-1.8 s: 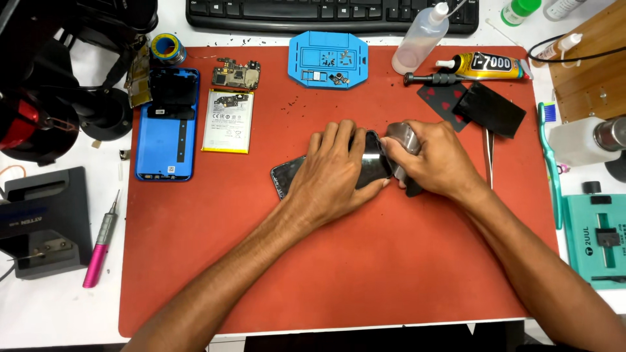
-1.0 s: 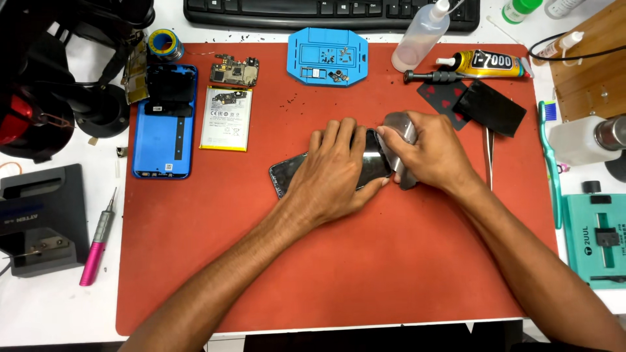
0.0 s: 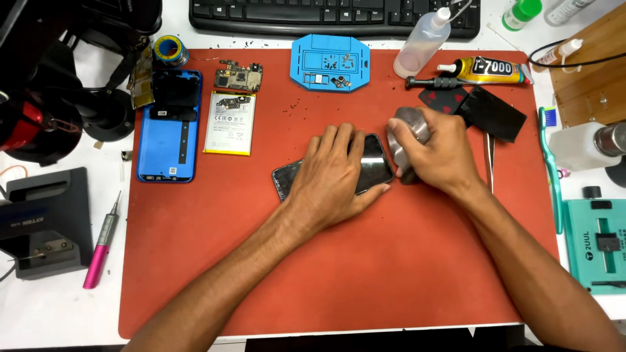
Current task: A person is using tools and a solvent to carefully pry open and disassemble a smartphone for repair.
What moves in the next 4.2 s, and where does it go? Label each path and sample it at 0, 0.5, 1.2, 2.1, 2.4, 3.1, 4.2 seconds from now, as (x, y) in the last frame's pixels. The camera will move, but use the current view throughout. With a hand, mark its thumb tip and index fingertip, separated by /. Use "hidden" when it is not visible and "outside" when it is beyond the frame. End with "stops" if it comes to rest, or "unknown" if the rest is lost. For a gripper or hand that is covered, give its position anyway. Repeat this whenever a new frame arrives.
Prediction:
flat metal pry tool: (408, 143) (413, 141) (422, 173) (397, 203) (395, 205) (381, 184) (361, 119)
left hand: (382, 191)/(360, 135) (355, 210)/(381, 154) (377, 219)/(345, 117) (354, 235)/(324, 114) (355, 235)/(325, 115) (355, 233)/(327, 119) (360, 229)/(325, 118)
right hand: (396, 123)/(397, 135) (386, 122)/(387, 133) (396, 164)/(411, 178) (372, 196)/(387, 208) (376, 196)/(381, 207) (366, 171)/(383, 182) (341, 108)/(357, 118)

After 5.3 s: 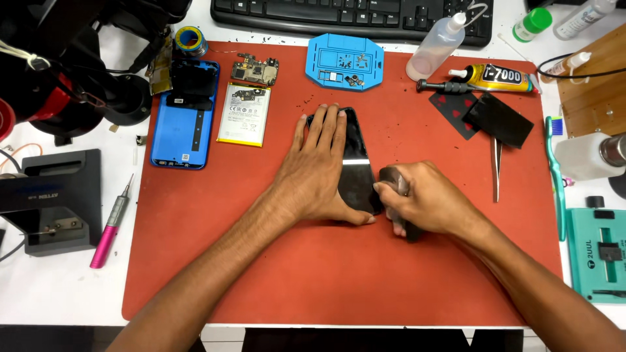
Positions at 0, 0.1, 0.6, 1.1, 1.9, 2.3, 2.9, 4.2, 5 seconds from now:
flat metal pry tool: (399, 198) (405, 215) (391, 180) (374, 115) (379, 129) (389, 132) stops
translucent squeeze bottle: (435, 48) (435, 48) (435, 48) (435, 48) (435, 48) (435, 48) (435, 48) (411, 90) (426, 88)
left hand: (371, 223)/(343, 114) (372, 222)/(343, 114) (371, 222)/(343, 114) (370, 224)/(344, 117) (372, 222)/(342, 114) (374, 222)/(343, 114) (352, 152)/(344, 118) (409, 51)/(426, 48) (376, 106)/(387, 93)
right hand: (376, 187)/(398, 203) (383, 202)/(404, 221) (371, 165)/(392, 184) (349, 100)/(365, 115) (357, 113)/(367, 124) (351, 109)/(358, 121) (413, 84)/(418, 114) (399, 98)/(411, 63) (414, 99)/(414, 68)

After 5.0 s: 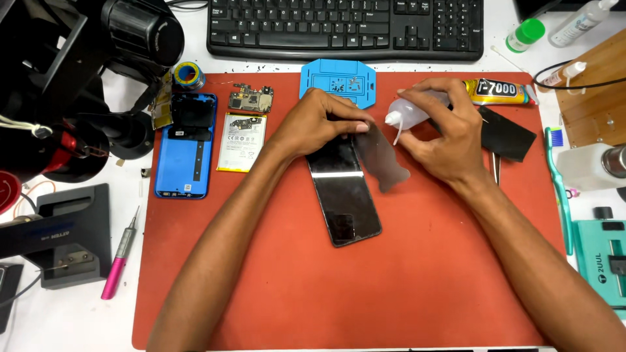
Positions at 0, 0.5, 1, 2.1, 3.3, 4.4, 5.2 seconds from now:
right hand: (405, 121)/(401, 93) (405, 117)/(398, 95) (407, 114)/(400, 95) (406, 108)/(400, 96) (409, 109)/(400, 96) (411, 116)/(416, 84) (406, 109)/(438, 86)

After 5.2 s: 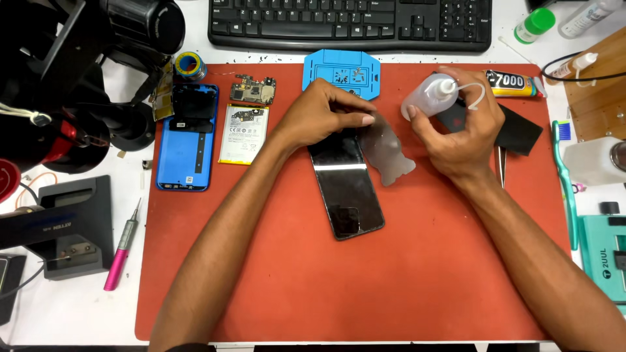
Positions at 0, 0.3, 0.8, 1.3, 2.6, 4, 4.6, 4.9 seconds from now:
translucent squeeze bottle: (429, 98) (425, 100) (415, 114) (413, 122) (406, 115) (424, 58) (419, 59) (419, 59)
left hand: (372, 120)/(376, 110) (367, 119)/(374, 102) (405, 115)/(410, 100) (420, 104)/(434, 102) (400, 83)/(409, 78) (408, 77)/(417, 59) (340, 112)/(343, 108) (335, 142)/(335, 120)
right hand: (410, 100)/(443, 77) (405, 106)/(438, 74) (395, 115)/(416, 89) (394, 118)/(412, 94) (386, 121)/(407, 91) (410, 73)/(436, 31) (356, 151)/(375, 139) (354, 149)/(368, 153)

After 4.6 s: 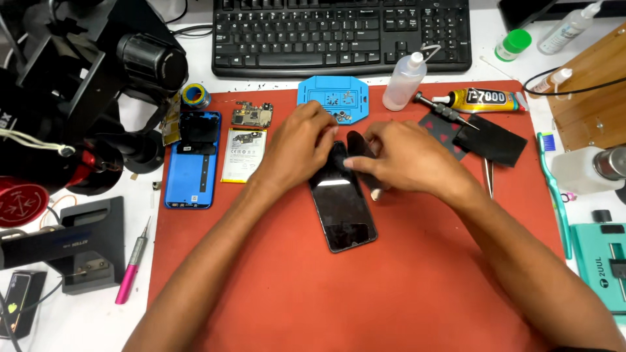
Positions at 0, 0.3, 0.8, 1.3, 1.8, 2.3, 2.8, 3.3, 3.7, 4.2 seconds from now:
flat metal pry tool: (364, 163) (362, 164) (361, 163) (362, 162) (357, 155) (358, 154) (364, 170) (373, 195) (381, 216) (389, 235)
left hand: (332, 131)/(335, 128) (329, 160)/(329, 139) (368, 211)/(331, 140) (366, 255)/(331, 149) (364, 255)/(332, 150) (365, 251)/(332, 150) stops
right hand: (347, 167)/(366, 155) (346, 165)/(360, 169) (336, 161)/(347, 164) (346, 153)/(350, 163) (341, 143)/(347, 158) (342, 146)/(350, 157) (349, 167)/(360, 177) (363, 190)/(371, 208) (371, 211)/(378, 231) (377, 230)/(386, 251)

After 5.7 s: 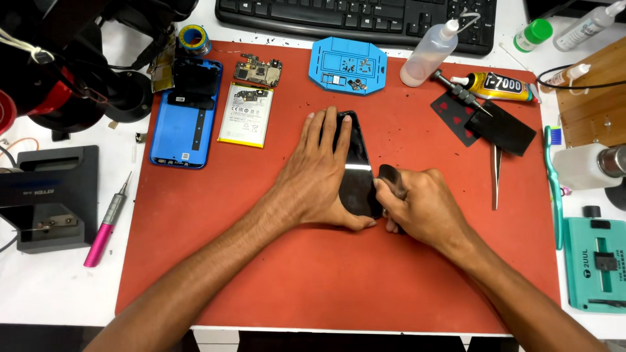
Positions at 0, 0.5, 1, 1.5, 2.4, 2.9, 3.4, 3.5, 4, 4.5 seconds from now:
flat metal pry tool: (393, 195) (380, 146) (373, 122) (372, 124) (393, 195) (402, 220) (395, 192) (390, 176) (368, 112) (389, 116)
left hand: (370, 227)/(349, 118) (370, 228)/(348, 120) (370, 227)/(346, 118) (370, 227)/(346, 118) (370, 226)/(349, 117) (370, 224)/(350, 117) (369, 227)/(350, 118) (368, 225)/(350, 118) (371, 226)/(348, 120) (365, 157)/(347, 119)
right hand: (378, 187)/(387, 209) (362, 139)/(374, 156) (348, 118)/(372, 130) (353, 117)/(372, 125) (382, 188)/(390, 215) (387, 211)/(397, 239) (378, 183)/(387, 208) (371, 167)/(382, 188) (346, 103)/(369, 111) (371, 134)/(371, 129)

